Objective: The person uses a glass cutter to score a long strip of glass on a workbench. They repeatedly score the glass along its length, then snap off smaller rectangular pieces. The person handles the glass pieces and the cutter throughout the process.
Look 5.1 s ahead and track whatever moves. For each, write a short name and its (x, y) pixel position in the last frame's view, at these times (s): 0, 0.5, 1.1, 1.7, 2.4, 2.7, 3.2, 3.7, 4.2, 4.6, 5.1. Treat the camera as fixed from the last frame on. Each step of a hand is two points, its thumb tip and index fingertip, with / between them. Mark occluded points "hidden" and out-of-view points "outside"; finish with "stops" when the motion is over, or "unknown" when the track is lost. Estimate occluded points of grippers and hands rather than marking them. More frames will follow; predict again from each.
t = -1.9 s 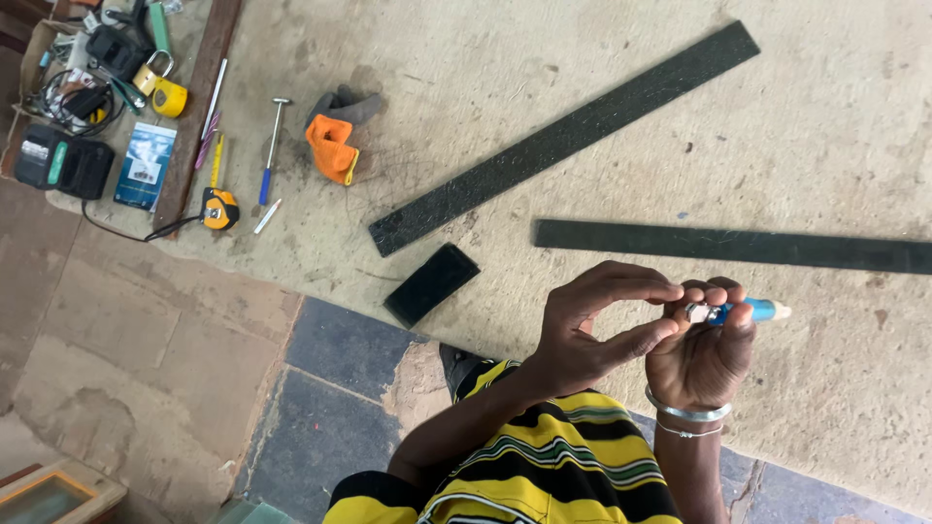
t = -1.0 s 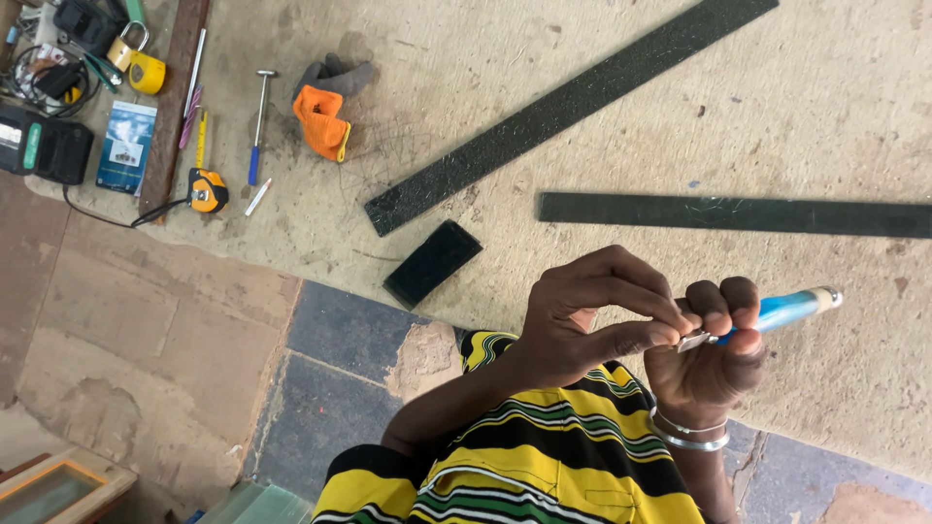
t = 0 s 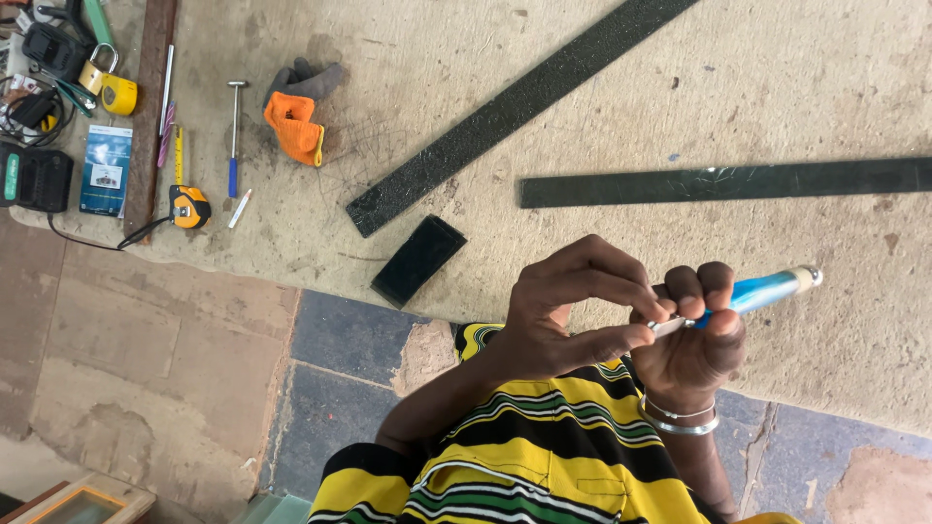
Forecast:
blue-handled glass cutter: (743, 298) (679, 276) (649, 273) (625, 260) (619, 244) (628, 233) stops
long dark glass strip: (735, 182) (735, 182) (801, 186) (842, 188) (823, 185) (815, 186) (809, 188) (797, 186) (779, 183) (769, 177) (769, 176)
left hand: (647, 342)/(654, 309) (591, 205)/(574, 170) (543, 199)/(565, 149) (547, 207)/(566, 161) (545, 205)/(567, 157) (547, 205)/(568, 158) (546, 206)/(566, 160) (549, 203)/(569, 159) (545, 198)/(566, 153) stops
right hand: (728, 318)/(713, 310) (657, 281)/(643, 291) (639, 289)/(632, 294) (617, 274)/(603, 282) (611, 254)/(599, 257) (616, 254)/(605, 251) stops

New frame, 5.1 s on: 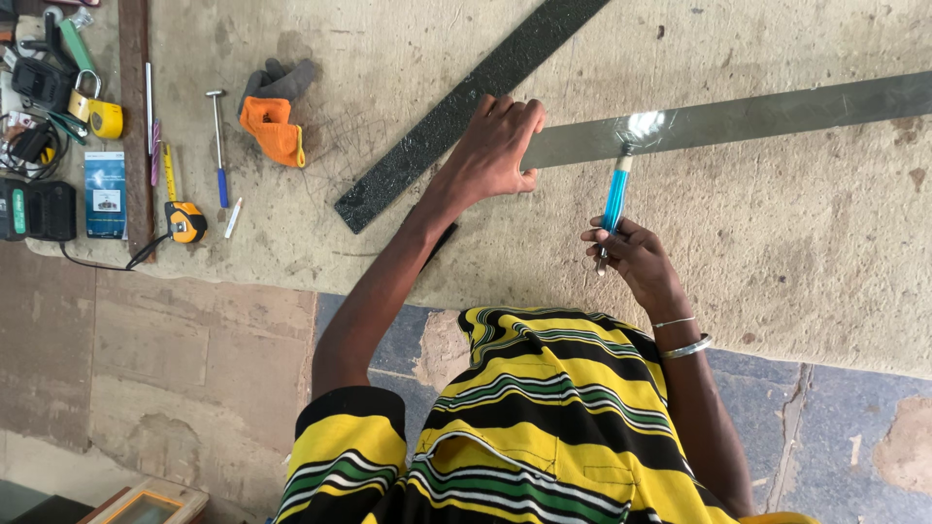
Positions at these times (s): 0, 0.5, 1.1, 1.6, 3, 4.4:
blue-handled glass cutter: (615, 204) (609, 205) (611, 202) (605, 202) (654, 223) (718, 213)
long dark glass strip: (735, 119) (734, 119) (734, 114) (788, 117) (788, 117) outside
small rectangular glass piece: hidden hidden hidden (533, 121) (471, 138) (474, 149)
left hand: (530, 177)/(534, 127) (528, 178)/(533, 127) (525, 176)/(531, 126) (519, 157)/(522, 105) (440, 154)/(415, 151) (703, 130)/(754, 57)
right hand: (605, 231)/(594, 224) (602, 229)/(590, 225) (601, 224)/(590, 221) (601, 228)/(590, 223) (644, 244)/(633, 242) (706, 234)/(694, 228)

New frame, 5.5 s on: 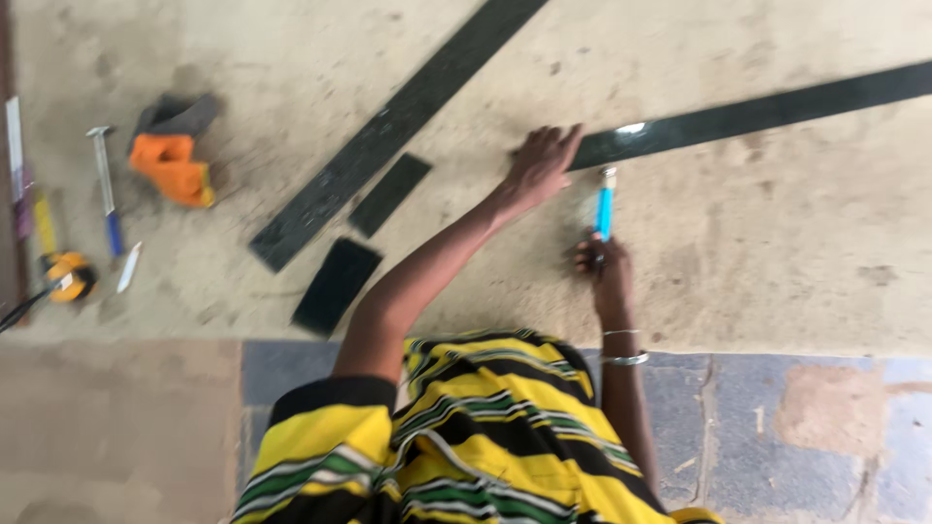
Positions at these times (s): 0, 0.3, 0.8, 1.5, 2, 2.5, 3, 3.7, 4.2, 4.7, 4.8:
blue-handled glass cutter: (604, 217) (602, 214) (593, 214) (600, 205) (591, 200) (600, 190) (598, 193) (596, 226) stops
long dark glass strip: (765, 112) (819, 92) (809, 90) (809, 90) (799, 95) (790, 95) (817, 88) (817, 88) (841, 45) (802, 51) (794, 57)
small rectangular glass piece: hidden hidden hidden hidden hidden hidden (629, 148) (515, 168) (491, 156) stops
left hand: (566, 180)/(577, 124) (558, 167)/(575, 108) (563, 172)/(574, 116) (571, 176)/(583, 118) (569, 174)/(583, 118) (568, 171)/(582, 117) (574, 163)/(584, 107) (497, 192)/(487, 145) (621, 152)/(617, 92) (605, 152)/(604, 112) (602, 159)/(600, 116)
right hand: (598, 235)/(589, 232) (597, 234)/(587, 230) (587, 237)/(576, 232) (589, 222)/(581, 213) (582, 221)/(573, 212) (586, 216)/(580, 205) (582, 222)/(576, 211) (586, 247)/(578, 239) stops

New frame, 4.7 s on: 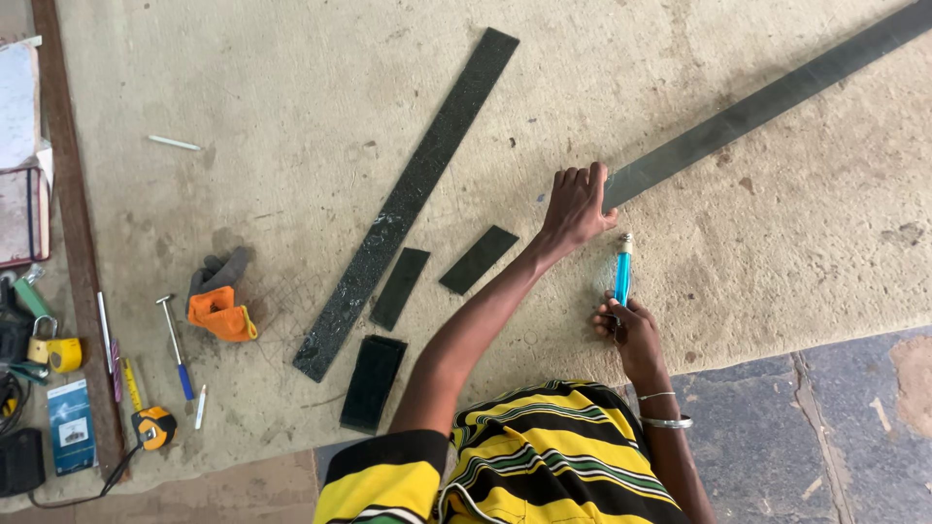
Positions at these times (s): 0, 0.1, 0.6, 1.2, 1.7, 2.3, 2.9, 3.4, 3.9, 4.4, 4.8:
blue-handled glass cutter: (622, 281) (622, 280) (614, 243) (608, 250) (603, 254) (597, 275) (638, 283) (634, 281) (633, 277) (622, 276) (619, 273)
long dark glass strip: (772, 100) (763, 110) (733, 135) (740, 136) (734, 139) (767, 128) (767, 128) (741, 113) (731, 120) (723, 167) (718, 172)
small rectangular glass piece: hidden hidden hidden hidden hidden (586, 221) (500, 265) (510, 258) stops
left hand: (611, 211)/(601, 177) (609, 219)/(597, 184) (598, 238)/(586, 202) (599, 245)/(585, 208) (595, 242)/(582, 208) (563, 231)/(540, 203) (537, 256)/(507, 226) (618, 227)/(607, 177) (608, 233)/(603, 186) (587, 272)/(591, 225) (585, 274)/(589, 228)
right hand: (615, 301)/(605, 296) (612, 299)/(603, 295) (604, 269)/(599, 260) (598, 272)/(593, 267) (595, 274)/(588, 271) (592, 296)/(581, 291) (631, 306)/(622, 299) (632, 300)/(617, 290) (631, 297)/(615, 290) (610, 292)/(601, 290) (610, 294)/(602, 287)

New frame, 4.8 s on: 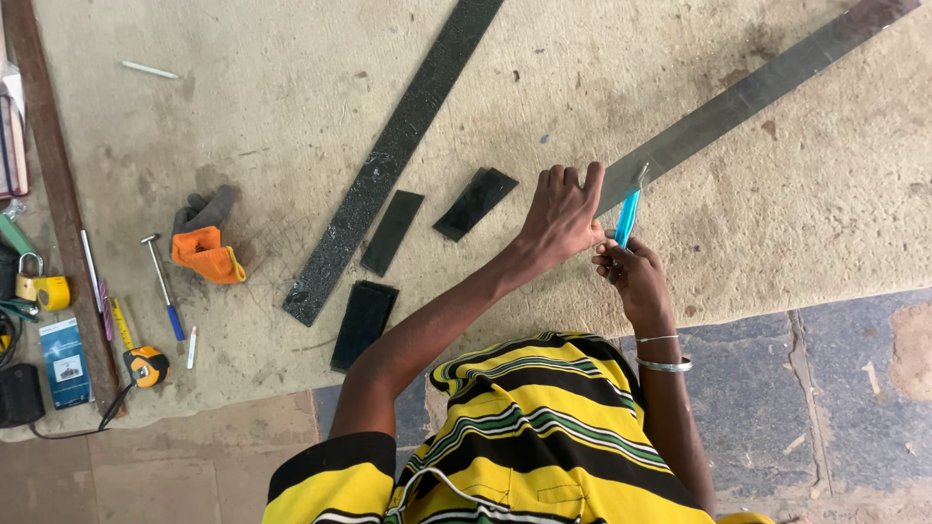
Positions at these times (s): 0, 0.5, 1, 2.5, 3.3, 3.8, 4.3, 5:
blue-handled glass cutter: (626, 220) (628, 219) (634, 229) (644, 232) (621, 229) (629, 226) (629, 227) (637, 231)
long dark glass strip: (743, 100) (767, 81) (767, 81) (719, 127) (691, 144) (699, 135) (747, 119) (747, 119)
small rectangular glass piece: hidden (608, 188) (493, 185) (472, 210) (472, 210) (472, 210) (472, 210) hidden
small rectangular glass piece: hidden hidden hidden hidden hidden hidden (619, 197) (489, 193)
left hand: (588, 222)/(592, 171) (591, 218)/(590, 165) (486, 220)/(467, 188) (619, 210)/(620, 160) (601, 232)/(598, 183) (600, 226)/(597, 179) (605, 224)/(602, 178) (479, 232)/(456, 203)
right hand: (615, 243)/(607, 236) (614, 245)/(608, 236) (622, 252)/(615, 245) (630, 253)/(623, 249) (612, 251)/(604, 245) (617, 248)/(610, 246) (617, 246)/(611, 241) (624, 253)/(616, 247)

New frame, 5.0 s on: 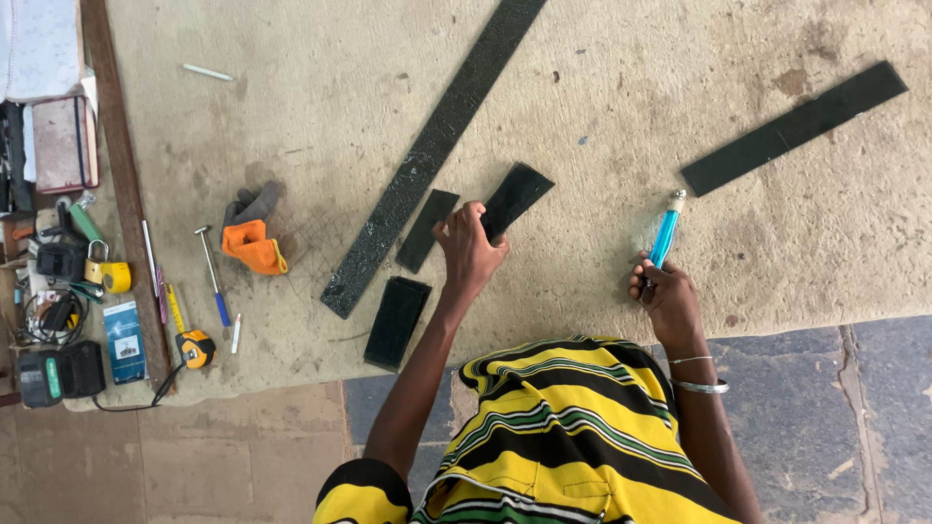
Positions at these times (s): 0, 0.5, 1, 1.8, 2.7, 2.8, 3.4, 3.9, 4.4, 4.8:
blue-handled glass cutter: (663, 242) (678, 251) (712, 276) (642, 258) (643, 241) (637, 246) (647, 264) (644, 260) (662, 271) (684, 270)
long dark glass strip: (794, 128) (794, 128) (763, 141) (652, 195) (698, 170) (698, 170) (698, 170) (698, 170) (686, 169) (687, 172)
small rectangular glass piece: (511, 201) (494, 227) (494, 227) (494, 227) (494, 227) (494, 227) hidden hidden hidden hidden
small rectangular glass piece: hidden hidden hidden hidden (617, 217) (613, 220) (511, 210) (497, 214) (490, 225) (490, 225)
left hand: (502, 237)/(480, 208) (659, 225)/(650, 168) (685, 203)/(691, 155) (601, 241)/(593, 200) (607, 249)/(595, 207) (610, 246)/(596, 206) (511, 234)/(492, 201) (491, 247)/(464, 216) (661, 213)/(651, 165) (663, 210)/(654, 165)
right hand: (649, 263)/(640, 257) (661, 270)/(656, 263) (687, 288)/(684, 280) (630, 279)/(622, 276) (633, 264)/(622, 256) (632, 266)/(621, 264) (640, 286)/(631, 283) (635, 281)/(625, 278) (654, 294)/(644, 288) (671, 289)/(661, 283)

